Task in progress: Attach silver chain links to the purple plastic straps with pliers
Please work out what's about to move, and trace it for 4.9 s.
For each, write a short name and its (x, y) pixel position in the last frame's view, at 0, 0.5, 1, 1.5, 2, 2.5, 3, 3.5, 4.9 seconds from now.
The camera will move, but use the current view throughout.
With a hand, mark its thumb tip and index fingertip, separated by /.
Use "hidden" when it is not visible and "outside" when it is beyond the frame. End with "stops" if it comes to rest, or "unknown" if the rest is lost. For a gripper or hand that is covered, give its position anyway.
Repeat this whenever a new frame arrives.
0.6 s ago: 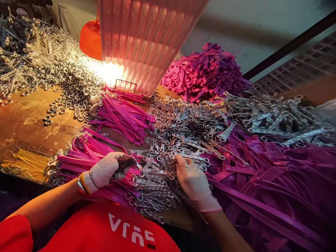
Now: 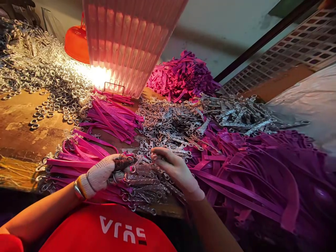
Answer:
silver chain link: (151, 156) (135, 161) (125, 174) (147, 145) (131, 150) (126, 151) (121, 157) (130, 170) hidden
purple plastic strap: hidden hidden hidden hidden (119, 141) (121, 154) (117, 158) (102, 146) hidden
left hand: (132, 159)/(134, 163) (130, 160)/(132, 164) (130, 162)/(124, 168) (115, 150)/(119, 151) (121, 140)/(119, 145) (121, 159)/(121, 161) (121, 159)/(115, 166) (75, 144)/(82, 140) (121, 150)/(123, 150)
right hand: (155, 159)/(151, 152) (139, 163)/(135, 155) (128, 167)/(127, 169) (149, 148)/(144, 143) (134, 151)/(129, 146) (129, 157)/(125, 154) (123, 161)/(122, 159) (134, 166)/(139, 165) (138, 145)/(135, 138)

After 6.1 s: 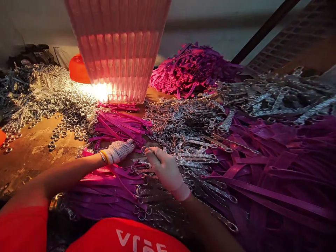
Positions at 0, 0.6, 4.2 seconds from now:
silver chain link: (145, 150) (140, 156) (123, 168)
left hand: (134, 149)/(133, 148) (130, 152)/(131, 152) (126, 168)/(129, 158)
right hand: (149, 151)/(145, 151) (143, 157)/(139, 153) (129, 167)/(123, 159)

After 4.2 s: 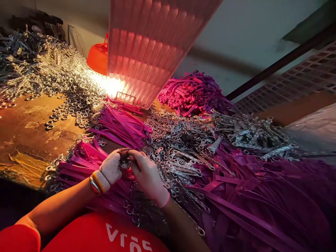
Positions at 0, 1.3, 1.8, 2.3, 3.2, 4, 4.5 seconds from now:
silver chain link: (125, 162) (147, 148) (146, 148) (131, 162) (140, 168) hidden hidden
purple plastic strap: hidden (135, 136) (137, 137) (128, 148) (118, 155) hidden hidden
silver chain link: hidden hidden hidden hidden hidden (170, 151) (116, 180)
left hand: (128, 162)/(133, 153) (140, 139)/(138, 140) (141, 135)/(139, 138) (130, 172)/(125, 174) (102, 151)/(103, 151) (123, 165)/(127, 165) (125, 173)/(129, 170)
right hand: (131, 162)/(127, 153) (149, 150)/(144, 150) (149, 149)/(144, 144) (134, 166)/(130, 160) (134, 174)/(138, 169) (172, 145)/(172, 145) (124, 171)/(121, 159)

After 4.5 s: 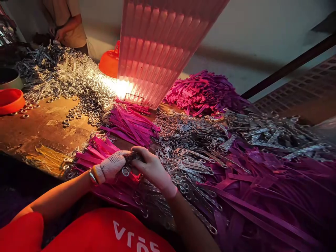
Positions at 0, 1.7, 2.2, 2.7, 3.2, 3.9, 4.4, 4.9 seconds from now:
silver chain link: (127, 169) (131, 157) (132, 150) (152, 144) (150, 144) (141, 155) (142, 157) hidden
purple plastic strap: hidden hidden hidden (138, 133) (137, 136) (136, 139) (132, 151) (131, 150)
left hand: (134, 162)/(138, 161) (135, 150)/(135, 153) (131, 151)/(130, 155) (140, 139)/(139, 139) unknown
right hand: (134, 161)/(130, 151) (138, 153)/(134, 145) (135, 153)/(132, 154) (151, 145)/(146, 147) (151, 146)/(147, 141) (140, 159)/(141, 150) (138, 161)/(143, 158) (217, 143)/(216, 146)

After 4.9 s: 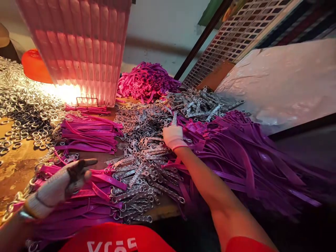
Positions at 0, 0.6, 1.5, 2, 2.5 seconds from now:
silver chain link: (166, 127) (105, 172) (106, 174) (119, 166) (123, 152)
left hand: (87, 166)/(95, 163) (112, 179)/(114, 172) (106, 177)/(103, 182) (126, 135)/(126, 135) (117, 145)/(117, 148)
right hand: (167, 130)/(167, 132) (108, 173)/(101, 168) (108, 179)/(109, 183) (124, 169)/(118, 164) (126, 156)/(121, 150)

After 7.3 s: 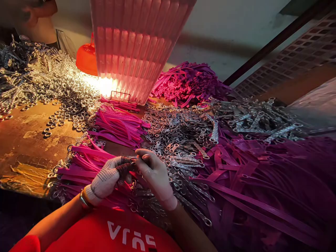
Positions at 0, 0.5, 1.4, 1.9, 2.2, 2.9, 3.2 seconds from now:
silver chain link: (134, 160) (129, 161) (127, 157) (141, 161) (140, 168) (129, 169) (129, 172)
left hand: (132, 164)/(137, 164) (124, 164)/(130, 153) (129, 162)/(124, 165) (122, 159)/(125, 159) (114, 171)/(118, 169) (122, 173)/(126, 171) (127, 172)/(126, 172)
right hand: (138, 159)/(135, 152) (132, 161)/(128, 156) (130, 161)/(127, 154) (145, 156)/(140, 153) (144, 170)/(138, 165) (130, 174)/(128, 165) (132, 174)/(128, 171)

